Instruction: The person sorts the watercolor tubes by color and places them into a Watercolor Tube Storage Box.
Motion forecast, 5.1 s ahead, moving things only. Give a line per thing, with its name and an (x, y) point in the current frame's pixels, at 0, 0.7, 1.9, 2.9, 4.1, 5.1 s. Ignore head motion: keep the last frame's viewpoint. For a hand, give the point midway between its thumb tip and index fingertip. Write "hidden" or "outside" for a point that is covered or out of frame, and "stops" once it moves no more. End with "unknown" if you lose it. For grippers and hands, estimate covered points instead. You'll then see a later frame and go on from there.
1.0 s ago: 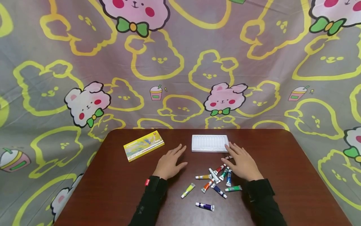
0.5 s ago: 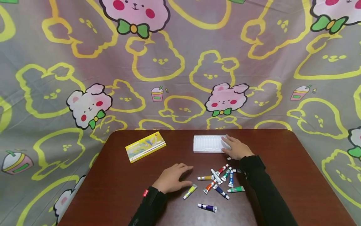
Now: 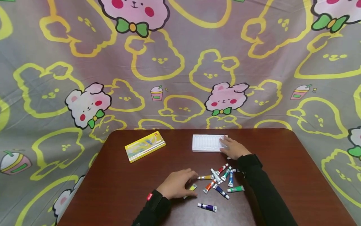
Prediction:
white plastic paint tray: (210, 143) (205, 151) (203, 156) (206, 160) (206, 163) (207, 163)
white paint tube: (216, 176) (216, 176) hidden (190, 162) (186, 157) (189, 160)
left hand: (191, 184) (198, 205) (206, 175) (187, 160) (181, 156) (184, 159)
right hand: (211, 143) (206, 151) (205, 157) (207, 161) (208, 164) (208, 165)

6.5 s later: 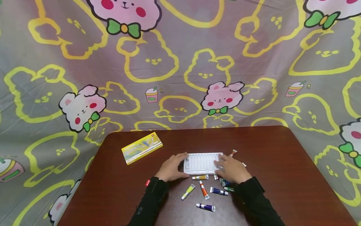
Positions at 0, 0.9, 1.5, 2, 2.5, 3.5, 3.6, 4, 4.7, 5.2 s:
lemon yellow paint tube: (188, 191) (189, 191) (188, 179) (186, 167) (176, 159) (170, 159) (170, 157) (171, 158) (173, 156) (178, 159)
left hand: (182, 163) (180, 189) (181, 175) (177, 161) (168, 152) (168, 150) (169, 151) (170, 152) (170, 155) (175, 157)

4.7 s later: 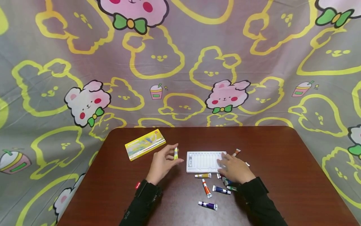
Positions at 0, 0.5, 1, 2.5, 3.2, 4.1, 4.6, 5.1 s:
lemon yellow paint tube: (176, 154) (182, 156) (190, 156) (193, 160) stops
left hand: (173, 152) (178, 155) (186, 154) (188, 158) (187, 161) (200, 181) (202, 185) (194, 174)

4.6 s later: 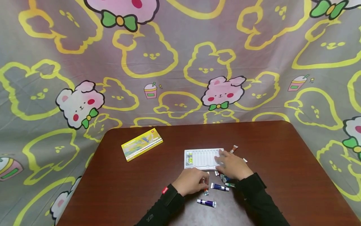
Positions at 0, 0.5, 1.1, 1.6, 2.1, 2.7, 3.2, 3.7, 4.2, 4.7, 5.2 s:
ochre yellow paint tube: (204, 179) (202, 176) (199, 178) (198, 170) (196, 157) (190, 151) (191, 153) (190, 152) (193, 156) stops
left hand: (199, 183) (191, 173) (191, 175) (191, 167) (189, 156) (185, 147) (187, 149) (185, 150) (188, 153) stops

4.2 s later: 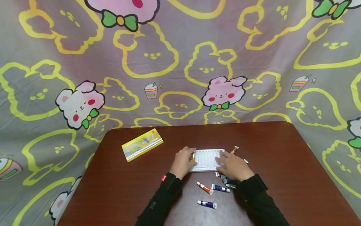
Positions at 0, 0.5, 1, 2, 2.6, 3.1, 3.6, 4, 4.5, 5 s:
orange paint tube: (205, 188) (205, 188) (205, 188) (205, 188) (205, 188) (201, 185) (202, 176) (203, 168) (204, 160) (206, 156)
right hand: (207, 161) (207, 161) (207, 161) (208, 161) (211, 161) (191, 182) unknown

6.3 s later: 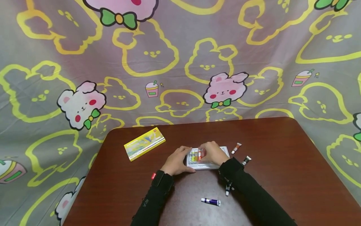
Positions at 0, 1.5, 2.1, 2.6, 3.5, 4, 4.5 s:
red paint tube: hidden hidden (224, 170) (227, 170) (229, 172) (229, 171) (231, 153)
right hand: (190, 154) (207, 162) (211, 170) (227, 163) (221, 169) (222, 168) (223, 152)

